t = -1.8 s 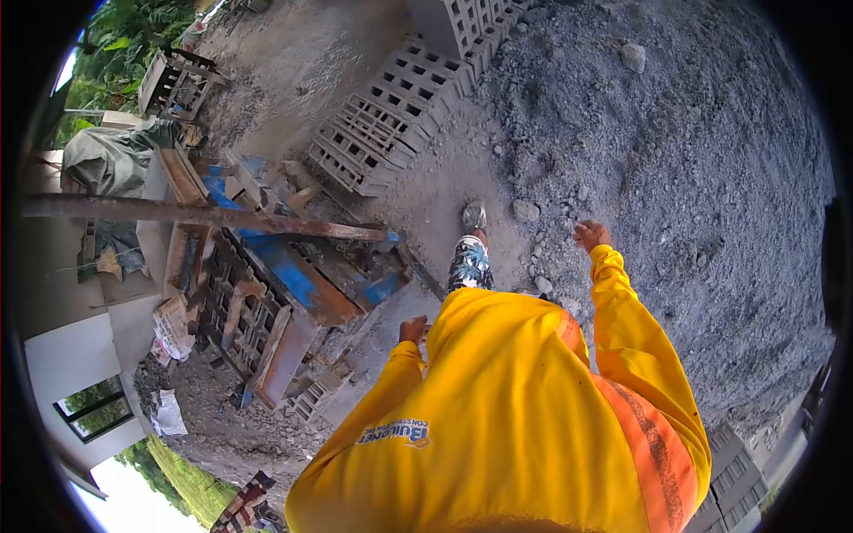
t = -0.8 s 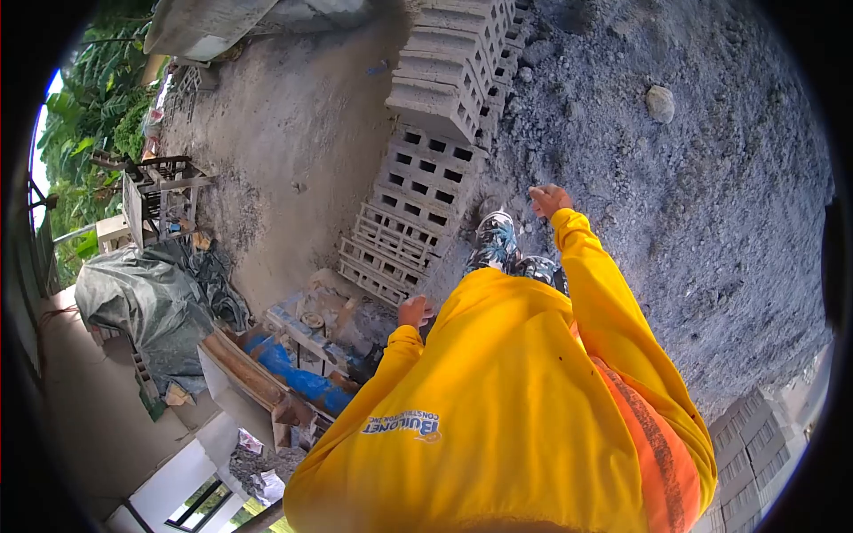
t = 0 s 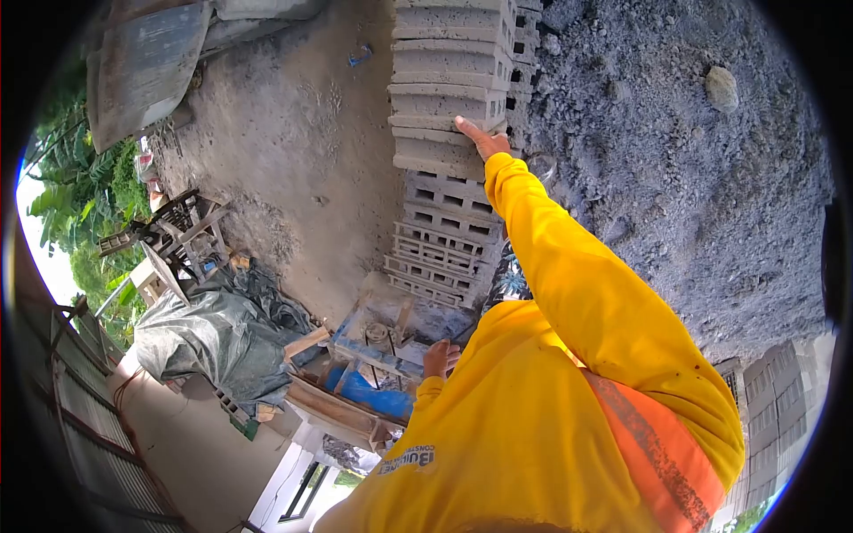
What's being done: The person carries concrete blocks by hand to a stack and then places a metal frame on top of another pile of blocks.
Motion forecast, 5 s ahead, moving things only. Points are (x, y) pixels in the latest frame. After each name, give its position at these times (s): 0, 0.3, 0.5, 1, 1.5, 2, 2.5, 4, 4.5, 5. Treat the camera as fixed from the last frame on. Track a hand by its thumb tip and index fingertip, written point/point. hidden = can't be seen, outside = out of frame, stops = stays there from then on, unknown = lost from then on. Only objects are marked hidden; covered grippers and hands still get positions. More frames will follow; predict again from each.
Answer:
gray hollow concrete block: (441, 151) (457, 159) (517, 168) (632, 259) (593, 325) (568, 340) (573, 396) hidden (554, 447) (561, 463)
gray hollow concrete block: (441, 124) (441, 124) (441, 124) (459, 96) (537, 163) (621, 252) (656, 314) (612, 454) (606, 462) (608, 465)
left hand: (446, 339)/(450, 339) (423, 266)/(426, 262) (482, 174)/(476, 157) (493, 137)/(493, 125) (526, 211)/(531, 178) (608, 290)/(613, 270) (648, 343)/(654, 329) (610, 463)/(615, 458) (600, 470)/(607, 466) (602, 473)/(607, 470)
right hand: (459, 120)/(499, 131) (480, 136)/(516, 147) (540, 172)/(567, 171) (638, 282)/(660, 279) (596, 364)/(610, 353) (565, 385)/(573, 378) (577, 444)/(578, 438) (562, 462)/(558, 458) (560, 466)/(556, 463) (567, 478)/(565, 476)

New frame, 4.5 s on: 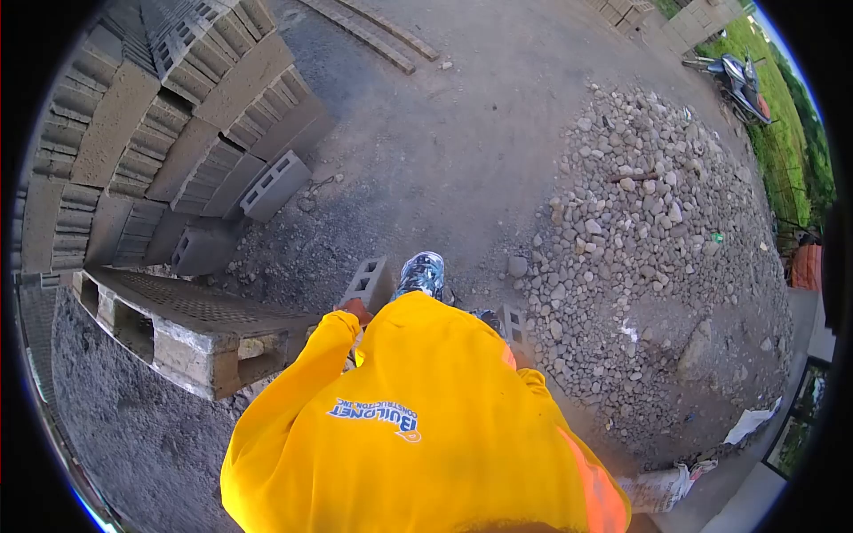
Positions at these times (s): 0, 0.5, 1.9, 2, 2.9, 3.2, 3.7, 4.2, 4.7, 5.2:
gray hollow concrete block: (514, 329) (553, 138) outside hidden hidden hidden outside outside outside outside
gray hollow concrete block: (368, 286) (401, 127) outside outside outside outside outside outside outside outside
left hand: (375, 318)/(356, 307) (413, 142)/(399, 145) outside outside outside outside outside outside outside outside
right hand: (503, 360)/(514, 352) (549, 152)/(553, 148) outside outside outside outside outside outside outside outside

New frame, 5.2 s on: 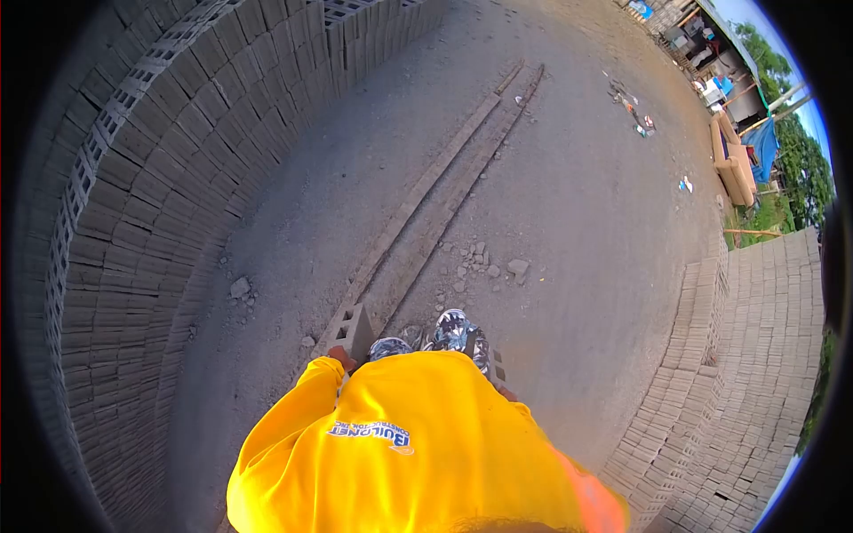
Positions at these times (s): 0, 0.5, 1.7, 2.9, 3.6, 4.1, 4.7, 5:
gray hollow concrete block: (497, 369) (518, 216) (506, 51) outside outside stops
gray hollow concrete block: (348, 333) (386, 194) (421, 35) (415, 27) (428, 20) (445, 0) outside outside
left hand: (355, 364)/(341, 355) (400, 204)/(378, 202) (439, 28)/(426, 33) (431, 13)/(426, 21) (447, 6)/(442, 13) outside outside outside
right hand: (484, 395)/(491, 384) (519, 237)/(524, 231) (512, 54)/(512, 55) outside outside outside outside outside

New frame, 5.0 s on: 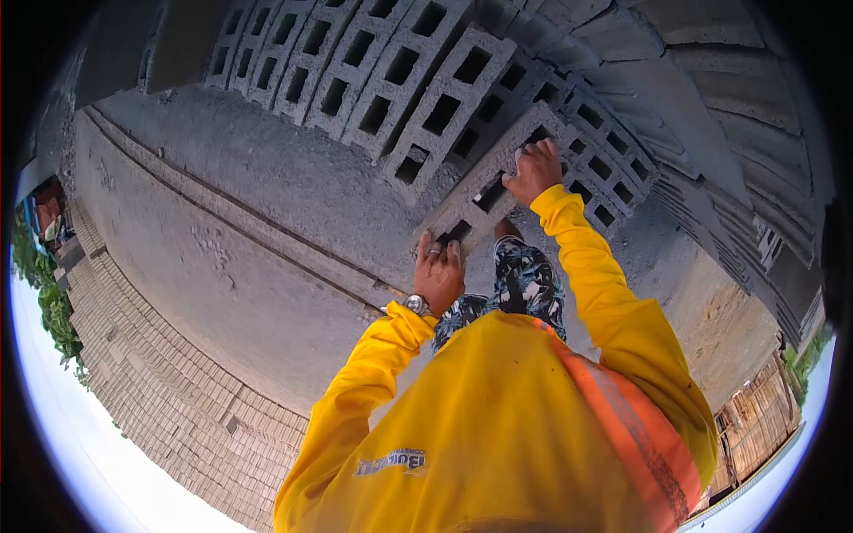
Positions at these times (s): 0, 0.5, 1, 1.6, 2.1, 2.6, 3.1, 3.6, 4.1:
gray hollow concrete block: (443, 113) (443, 113) (441, 110) (449, 88) stops
gray hollow concrete block: (489, 191) (498, 171) (498, 171) (498, 171) (506, 163) (502, 162) (496, 113) (491, 116) (464, 149)
left hand: (458, 263)/(454, 241) (419, 219)/(405, 209) (404, 173)/(392, 192) (413, 143)/(405, 162) (448, 215)/(443, 223) (462, 215)/(447, 230) (461, 170)/(450, 188) (455, 194)/(436, 197) (369, 373)/(378, 373)
right hand: (506, 174)/(522, 160) (487, 114)/(507, 92) (451, 92)/(459, 84) (459, 63)/(469, 54) (528, 132)/(543, 116) (517, 140)/(530, 131) (509, 89)/(518, 80) (499, 86)/(513, 69) (514, 316)/(528, 309)

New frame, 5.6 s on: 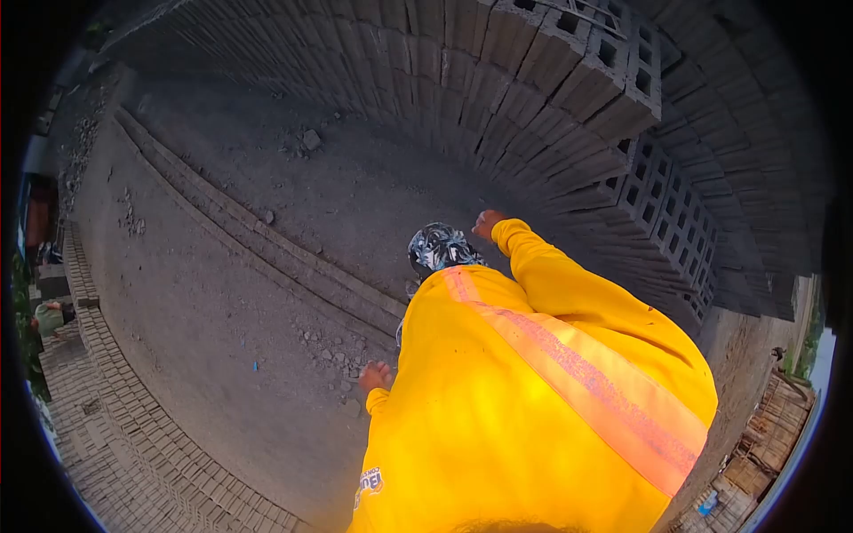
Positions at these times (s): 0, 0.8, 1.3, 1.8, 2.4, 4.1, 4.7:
left hand: (369, 362)/(373, 360) (217, 220)/(220, 221) (138, 162)/(142, 164) (129, 144)/(132, 147) (105, 119)/(107, 121) (96, 96)/(97, 98) (94, 84)/(95, 85)
right hand: (473, 231)/(480, 228) (274, 103)/(281, 104) (207, 92)/(210, 92) (150, 81)/(153, 82) (134, 76)/(136, 75) (97, 77)/(98, 77) (110, 56)/(111, 56)

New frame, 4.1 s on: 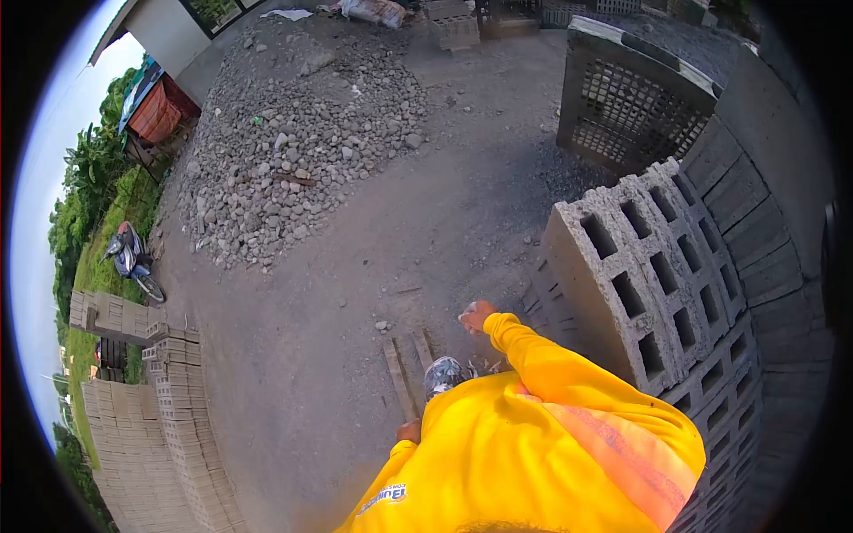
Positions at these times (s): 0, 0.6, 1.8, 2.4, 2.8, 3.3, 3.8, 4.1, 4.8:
left hand: (423, 422)/(421, 422) (377, 175)/(379, 183) (499, 26)/(498, 29) (556, 3)/(555, 6) (555, 10)/(555, 12) outside outside outside outside
right hand: (462, 317)/(465, 318) (506, 153)/(507, 160) (571, 46)/(571, 49) (605, 42)/(605, 46) (616, 16)/(616, 19) (612, 10)/(614, 13) outside/(605, 1) outside outside

